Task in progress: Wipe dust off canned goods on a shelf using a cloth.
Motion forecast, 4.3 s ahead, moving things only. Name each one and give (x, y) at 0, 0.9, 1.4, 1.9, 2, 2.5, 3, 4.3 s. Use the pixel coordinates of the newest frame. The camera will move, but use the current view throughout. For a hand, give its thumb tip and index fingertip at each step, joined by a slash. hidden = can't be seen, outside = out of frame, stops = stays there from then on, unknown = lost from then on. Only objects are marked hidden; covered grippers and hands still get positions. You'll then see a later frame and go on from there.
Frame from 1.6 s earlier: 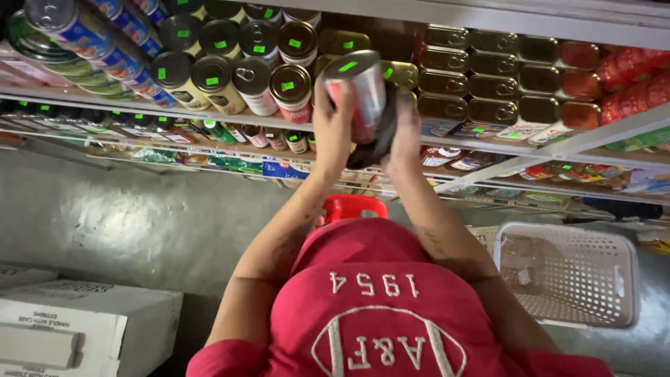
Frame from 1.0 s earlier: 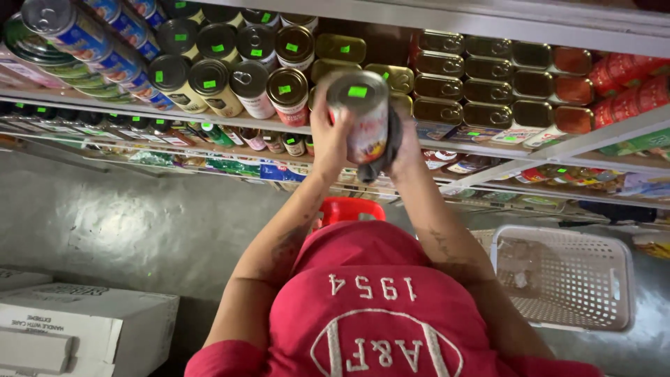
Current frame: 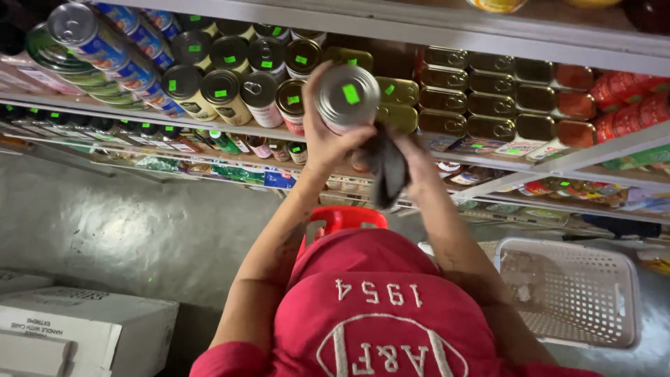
dark gray cloth: (387, 168) (391, 112) (384, 123) (395, 126) (393, 105) (420, 139) hidden outside
red and white fruit can with green sticker: (347, 101) (380, 136) (369, 127) (366, 118) (376, 122) (364, 105) (389, 136) outside
left hand: (372, 131)/(329, 69) (400, 160)/(376, 109) (391, 146)/(366, 102) (389, 144)/(363, 91) (396, 147)/(368, 93) (387, 129)/(350, 76) (408, 178)/(367, 105) outside
right hand: (396, 128)/(386, 128) (393, 129)/(394, 125) (387, 146)/(386, 146) (394, 133)/(398, 137) (400, 115)/(404, 116) (408, 129)/(407, 121) (395, 115)/(390, 100) outside

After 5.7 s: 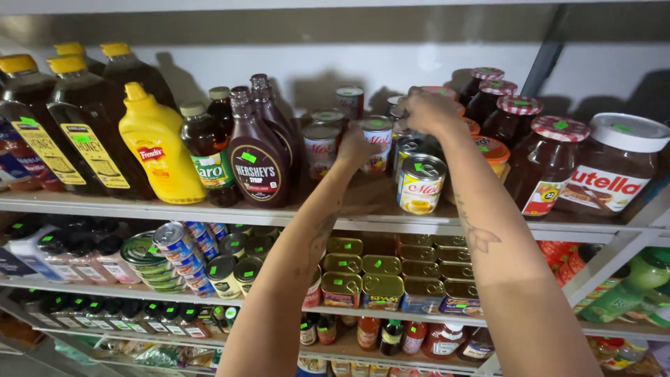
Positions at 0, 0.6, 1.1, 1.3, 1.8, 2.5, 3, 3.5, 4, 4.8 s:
dark gray cloth: (417, 128) (354, 147) (338, 156) (351, 168) (376, 263) (360, 286) (353, 279) (392, 291) (358, 273) (358, 275)
red and white fruit can with plain lid: (320, 150) (312, 142) (326, 167) (334, 192) (363, 276) (348, 298) (338, 293) (351, 297) (340, 288) (339, 277)
left hand: (380, 146)/(360, 129) (327, 156)/(320, 145) (326, 168)/(303, 134) (344, 178)/(311, 153) (381, 303)/(350, 241) (361, 303)/(345, 276) (331, 276)/(344, 289) (347, 287)/(338, 272) (331, 270)/(344, 277) (339, 270)/(337, 265)
right hand: (401, 123)/(403, 108) (324, 130)/(316, 113) (331, 146)/(338, 140) (326, 153)/(342, 149) (373, 305)/(365, 243) (358, 312)/(347, 299) (347, 297)/(349, 271) (390, 281)/(390, 285) (353, 300)/(348, 276) (353, 290)/(358, 265)

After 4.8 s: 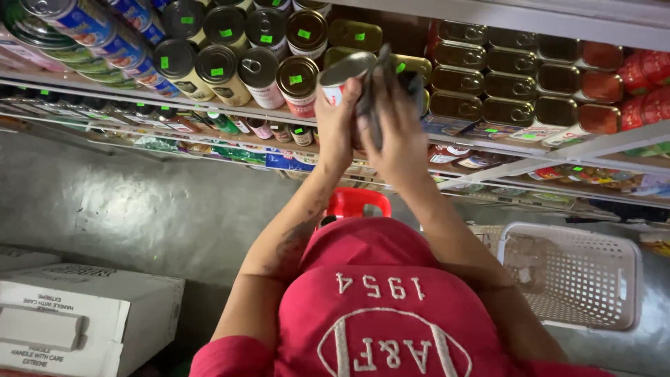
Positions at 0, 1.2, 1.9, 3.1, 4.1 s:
dark gray cloth: (379, 92) (400, 90) (384, 119) (404, 108) (377, 87)
red and white fruit can with plain lid: (348, 89) (381, 119) (359, 81) (360, 96) (354, 104)
left hand: (350, 82)/(346, 71) (407, 145)/(374, 84) (366, 79)/(346, 64) (372, 101)/(334, 67) (359, 90)/(354, 68)
right hand: (368, 114)/(381, 76) (417, 64)/(414, 51) (389, 100)/(389, 96) (426, 69)/(432, 66) (375, 100)/(384, 59)

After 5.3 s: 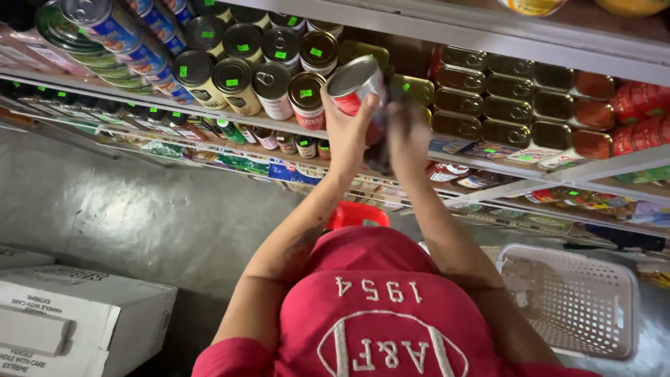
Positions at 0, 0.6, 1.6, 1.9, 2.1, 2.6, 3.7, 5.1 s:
dark gray cloth: (385, 131) (384, 141) (389, 93) (412, 139) (375, 118) (392, 180) (388, 149) (448, 104)
red and white fruit can with plain lid: (358, 96) (366, 95) (367, 111) (350, 119) (351, 123) (389, 133) (374, 115) (433, 189)
left hand: (375, 97)/(341, 68) (364, 97)/(340, 66) (372, 116)/(359, 82) (374, 105)/(344, 80) (364, 94)/(343, 90) (412, 171)/(365, 97) (355, 105)/(355, 75) (406, 236)/(426, 136)
right hand: (391, 107)/(391, 100) (407, 101)/(395, 90) (366, 133)/(357, 102) (410, 124)/(417, 85) (370, 134)/(361, 91) (410, 116)/(400, 119) (413, 97)/(381, 97) (436, 126)/(465, 95)

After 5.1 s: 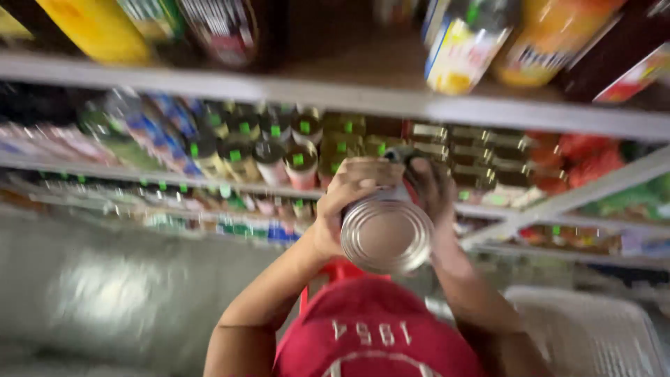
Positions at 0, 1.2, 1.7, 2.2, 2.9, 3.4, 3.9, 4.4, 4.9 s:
dark gray cloth: (414, 165) (491, 29) (496, 32) outside (354, 160) (369, 195) (350, 168) (365, 201) (371, 233)
red and white fruit can with plain lid: (383, 222) outside (411, 24) (411, 24) hidden hidden hidden hidden hidden
red and white fruit can with green sticker: hidden outside outside outside (346, 181) (360, 197) (331, 178) (344, 171) (355, 183)
left hand: (379, 268)/(385, 189) (407, 34)/outside (388, 6)/outside outside (371, 200)/(337, 158) (374, 217)/(349, 177) (339, 173)/(322, 170) (360, 170)/(328, 152) (362, 176)/(337, 146)
right hand: (406, 184)/(427, 158) outside outside outside (353, 183)/(341, 168) (364, 178)/(354, 166) (340, 190)/(344, 158) (376, 172)/(374, 169) (379, 176)/(360, 173)

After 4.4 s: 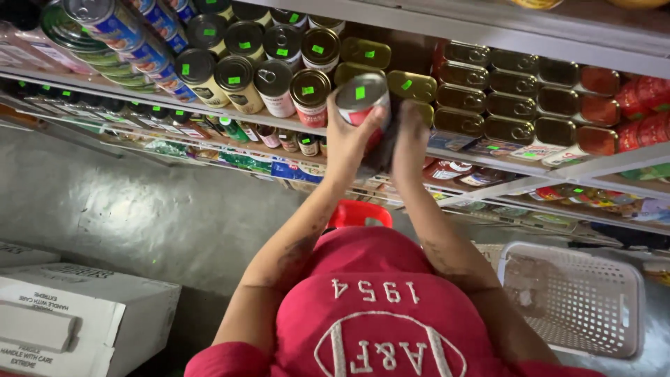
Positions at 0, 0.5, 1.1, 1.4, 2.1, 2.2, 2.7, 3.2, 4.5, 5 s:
dark gray cloth: (383, 145) (385, 180) (388, 149) (391, 157) (392, 159) (391, 152) (390, 159) (383, 134) (395, 99) (379, 163)
red and white fruit can with green sticker: (364, 107) (378, 125) (372, 125) (386, 112) (387, 114) (381, 107) (379, 122) (369, 112) (364, 110) (372, 116)
left hand: (384, 108)/(346, 81) (387, 115)/(359, 74) (365, 108)/(370, 99) (385, 104)/(361, 76) (378, 104)/(360, 80) (395, 114)/(360, 83) (353, 95)/(353, 85) (380, 101)/(364, 85) (377, 97)/(369, 98) (378, 98)/(357, 88)
right hand: (402, 111)/(398, 106) (402, 115)/(381, 110) (410, 81)/(386, 101) (418, 102)/(401, 92) (421, 97)/(391, 92) (418, 102)/(400, 96) (411, 89)/(392, 91) (392, 94)/(400, 76) (374, 124)/(399, 86) (397, 113)/(397, 116)

